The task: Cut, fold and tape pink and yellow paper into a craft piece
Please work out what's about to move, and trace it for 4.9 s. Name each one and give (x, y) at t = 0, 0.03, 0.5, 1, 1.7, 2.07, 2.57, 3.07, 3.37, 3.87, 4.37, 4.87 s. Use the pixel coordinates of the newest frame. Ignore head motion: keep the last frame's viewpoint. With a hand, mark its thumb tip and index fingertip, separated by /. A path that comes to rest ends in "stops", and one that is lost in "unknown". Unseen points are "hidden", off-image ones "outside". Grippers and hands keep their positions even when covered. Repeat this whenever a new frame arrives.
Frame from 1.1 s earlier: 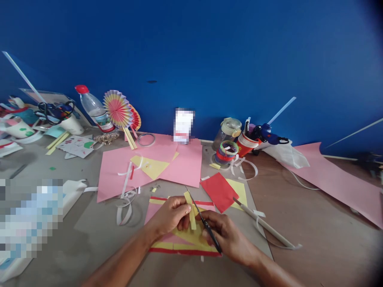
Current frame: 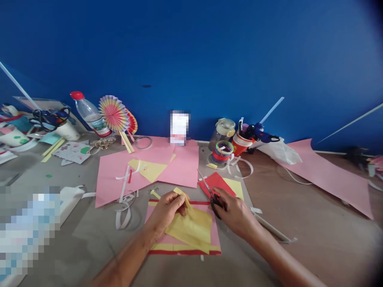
black-handled scissors: (211, 196) (211, 194) (222, 181) stops
yellow paper sheet: (191, 225) (192, 225) (193, 228) (191, 227) (194, 227) (202, 234) (205, 228) (207, 232) (212, 237) (225, 249) (230, 247) (230, 243)
short yellow paper strip: (181, 195) (181, 195) (185, 199) (178, 192) (221, 193) (205, 214) (202, 204) (209, 203) (209, 210) (221, 242) (226, 231) (234, 225)
pink sheet with red and yellow borders: (177, 241) (177, 241) (177, 241) (177, 241) (171, 233) (170, 242) (181, 234) (180, 233) (180, 236) (183, 238) (187, 238) (186, 232)
left hand: (188, 196)/(186, 204) (188, 196)/(186, 203) (194, 201)/(189, 204) (183, 192)/(181, 194) (197, 252)/(201, 235) (221, 283)/(214, 243) (223, 256)/(228, 242) (227, 250)/(230, 237) (215, 260)/(226, 244) (223, 280)/(220, 233) (229, 278)/(222, 243) (216, 276)/(222, 243)
right hand: (215, 204)/(210, 192) (217, 202)/(212, 189) (230, 187)/(223, 181) unknown

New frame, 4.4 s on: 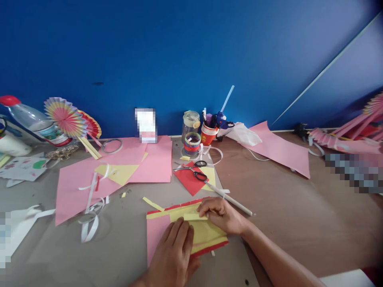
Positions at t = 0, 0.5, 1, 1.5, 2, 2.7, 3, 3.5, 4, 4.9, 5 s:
yellow paper sheet: (202, 230) (203, 227) (204, 228) (204, 225) (211, 215) (209, 221) (208, 222) (212, 221) (205, 224) (202, 198) (203, 197)
short yellow paper strip: (195, 217) (203, 210) (199, 213) (200, 211) (214, 207) (211, 214) (210, 213) (212, 207) (190, 204) (143, 151) (141, 158)
pink sheet with red and yellow borders: (162, 233) (163, 228) (162, 228) (162, 228) (190, 233) (157, 236) (148, 242) (147, 241) (148, 240) stops
left hand: (201, 258)/(194, 229) (193, 260)/(196, 229) (195, 259)/(196, 228) (194, 264)/(200, 229) (194, 253)/(199, 225) (143, 262)/(155, 235) (173, 276)/(179, 238) (200, 270)/(201, 233) (202, 272)/(205, 231) stops
right hand: (209, 215)/(202, 222) (214, 209)/(207, 212) (214, 211)/(204, 215) (214, 209)/(205, 213) (227, 206)/(218, 209) (226, 211)/(216, 215) (224, 211)/(214, 215) (220, 208)/(214, 211) (205, 208)/(196, 210) (158, 156)/(149, 158) (157, 164)/(148, 167)

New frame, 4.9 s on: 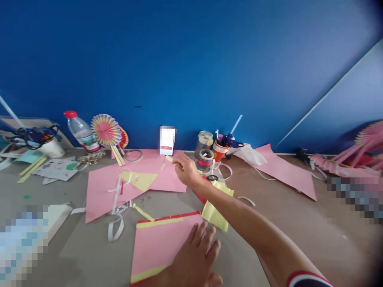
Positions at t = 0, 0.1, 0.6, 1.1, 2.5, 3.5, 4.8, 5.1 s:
yellow paper sheet: (217, 209) (217, 208) (221, 195) (192, 210) (171, 178) (167, 191) stops
short yellow paper strip: (169, 159) (168, 165) (192, 193) (176, 180) hidden (199, 220) (196, 217) (195, 217)
pink sheet with red and yellow borders: (166, 246) (167, 247) (173, 244) stops
left hand: (218, 281)/(220, 242) (220, 282)/(219, 241) (214, 254)/(218, 246) (198, 212)/(194, 214) (166, 184)/(160, 187) outside/(200, 248) (200, 263)/(197, 244) (201, 263)/(198, 244)
right hand: (181, 165)/(174, 166) (181, 171)/(173, 173) (205, 200)/(198, 203) (190, 186)/(185, 185) (176, 154)/(174, 155) (213, 219)/(205, 223) (210, 216)/(201, 222) (209, 217)/(199, 219)

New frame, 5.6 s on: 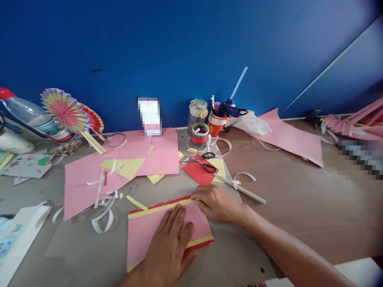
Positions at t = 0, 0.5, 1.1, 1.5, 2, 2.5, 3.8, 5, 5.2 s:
left hand: (196, 247)/(192, 227) (196, 247)/(192, 228) (195, 247)/(192, 228) (197, 248)/(192, 226) (196, 246)/(192, 227) (197, 246)/(191, 227) (189, 242)/(190, 225) (196, 234)/(196, 221) (186, 214)/(191, 212)
right hand: (200, 201)/(196, 204) (199, 199)/(194, 202) (198, 199)/(197, 203) (198, 199)/(197, 202) (207, 194)/(200, 192) (209, 200)/(200, 204) (219, 161)/(212, 161) (228, 183)/(219, 181) (220, 171)/(213, 171)

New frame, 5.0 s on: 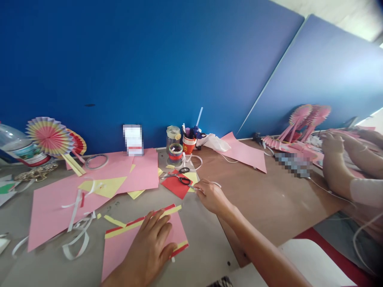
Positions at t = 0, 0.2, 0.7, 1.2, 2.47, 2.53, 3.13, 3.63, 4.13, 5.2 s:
long white stick: (203, 192) (203, 192) (203, 192) (203, 192) (203, 192) (202, 199) (203, 203) stops
left hand: (172, 239)/(173, 227) (164, 221)/(169, 219) (153, 216)/(161, 211) (153, 219)/(162, 216) (154, 220)/(162, 218) (154, 220)/(162, 217) (153, 219)/(162, 218) (140, 204)/(143, 195) (124, 199)/(127, 198) (118, 198)/(126, 198)
right hand: (199, 191)/(192, 190) (193, 182)/(187, 183) (192, 160)/(185, 158) (178, 167)/(179, 162) (214, 201)/(208, 196) (215, 206)/(208, 202) (181, 169)/(178, 169) (151, 169)/(153, 167) (149, 169)/(148, 172) (87, 172)/(89, 166)

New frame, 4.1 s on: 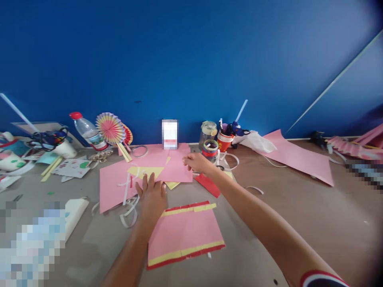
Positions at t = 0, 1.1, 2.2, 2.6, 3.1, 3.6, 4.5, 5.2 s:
thin white tape roll: (139, 151) (138, 151) (206, 174) (203, 174) (199, 181) (207, 182) (201, 190) (210, 179)
left hand: (163, 185)/(164, 185) (159, 184)/(165, 185) (192, 191)/(193, 179) (194, 194)/(196, 186) (197, 195)/(198, 194) (195, 195)/(200, 191) (191, 193)/(199, 189) (199, 201)/(200, 181)
right hand: (185, 162)/(184, 164) (134, 157)/(135, 153) (207, 189)/(207, 192) (209, 191)/(204, 191) (208, 197)/(201, 187) (207, 196)/(202, 199) (207, 194)/(204, 196) (208, 189)/(208, 198)

